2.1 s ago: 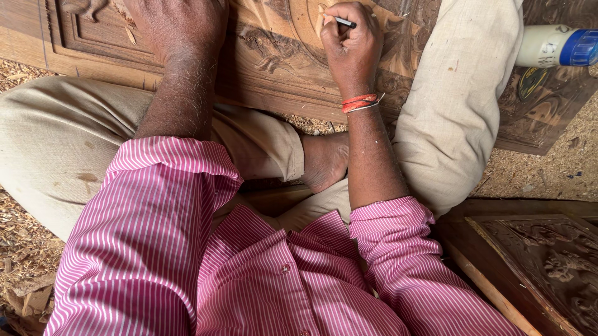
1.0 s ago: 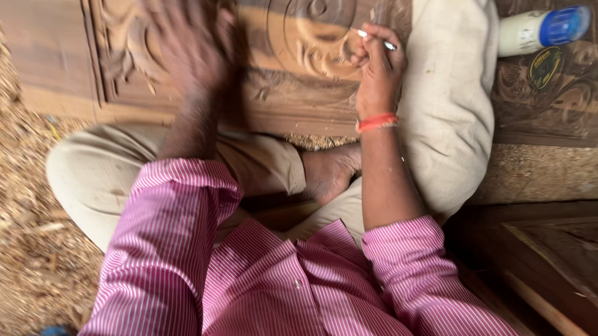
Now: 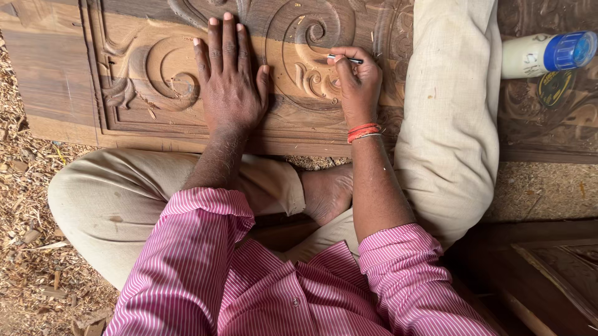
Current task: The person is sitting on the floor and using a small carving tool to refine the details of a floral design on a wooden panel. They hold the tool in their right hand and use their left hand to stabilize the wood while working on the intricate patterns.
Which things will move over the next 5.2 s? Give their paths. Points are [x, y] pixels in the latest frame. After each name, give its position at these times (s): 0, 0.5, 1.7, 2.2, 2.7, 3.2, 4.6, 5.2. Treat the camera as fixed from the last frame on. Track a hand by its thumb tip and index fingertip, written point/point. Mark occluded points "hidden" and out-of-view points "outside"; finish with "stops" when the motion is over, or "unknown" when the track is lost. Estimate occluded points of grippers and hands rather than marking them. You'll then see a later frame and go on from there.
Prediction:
short black pencil-like tool: [345, 59] [316, 23] [305, 41] [308, 63] [320, 51] [355, 23] [385, 10] [441, 6]
left hand: [265, 62]/[236, 21] [263, 62]/[248, 17] [266, 57]/[244, 13] unknown
right hand: [338, 57]/[333, 52] [308, 25]/[305, 16] [296, 42]/[292, 35] [299, 65]/[296, 60] [312, 50]/[310, 47] [352, 18]/[345, 7] [385, 6]/outside [442, 3]/outside

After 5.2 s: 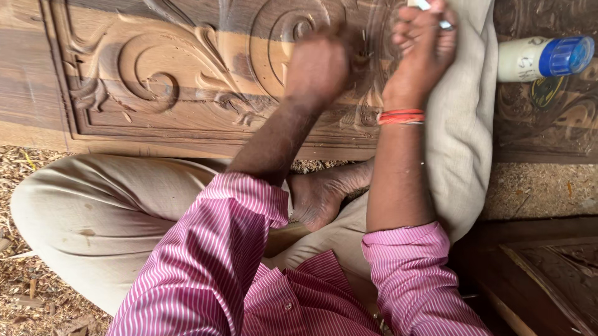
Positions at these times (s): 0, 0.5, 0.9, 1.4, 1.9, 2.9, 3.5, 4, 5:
short black pencil-like tool: [434, 13] [397, 25] [326, 15] [300, 19] [319, 12] [316, 30] [325, 29] [320, 31] [367, 16]
left hand: [348, 60]/[337, 36] [350, 92]/[335, 71] [226, 31]/outside [228, 35]/[214, 2] [230, 48]/outside [229, 47]/outside stops
right hand: [434, 10]/[427, 3] [396, 18]/[390, 12] [314, 18]/[313, 9] [294, 20]/[289, 14] [314, 15]/[311, 9] [308, 31]/[306, 26] [316, 30]/[315, 27] [312, 32]/[312, 25] [364, 13]/[360, 6]

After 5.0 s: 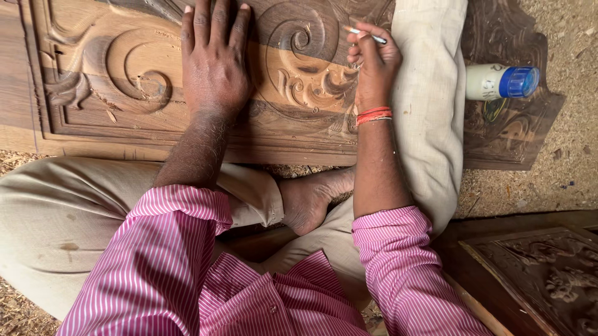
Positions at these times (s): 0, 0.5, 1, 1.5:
short black pencil-like tool: [365, 35] [315, 19] [292, 18] [288, 21]
left hand: [233, 45]/outside [221, 34]/outside [224, 37]/outside [221, 40]/outside
right hand: [363, 32]/[360, 25] [307, 18]/[307, 7] [282, 18]/[282, 7] [280, 20]/[278, 9]

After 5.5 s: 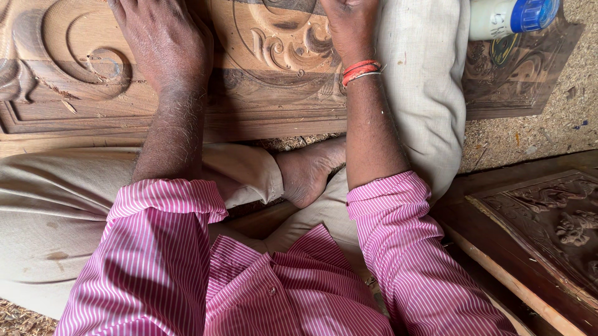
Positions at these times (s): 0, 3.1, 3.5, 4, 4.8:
short black pencil-like tool: hidden [304, 20] [305, 20] [309, 20] [317, 17]
left hand: [165, 14]/outside [169, 13]/outside [167, 10]/outside [167, 9]/outside outside
right hand: outside/[334, 4] [293, 16]/[294, 13] [297, 17]/[296, 12] [301, 17]/[301, 13] [311, 13]/[309, 11]

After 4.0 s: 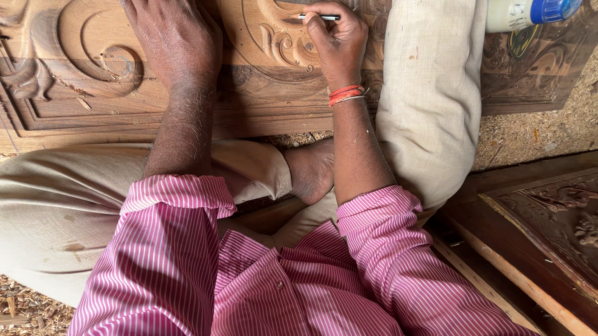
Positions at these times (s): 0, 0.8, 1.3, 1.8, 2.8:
short black pencil-like tool: [318, 17] [326, 14] [331, 9] [335, 7] hidden
left hand: [177, 11]/outside outside outside outside [178, 5]/outside
right hand: [310, 14]/[309, 11] [320, 10]/[318, 8] [324, 5]/[323, 7] [330, 2]/[327, 3] outside/[299, 3]

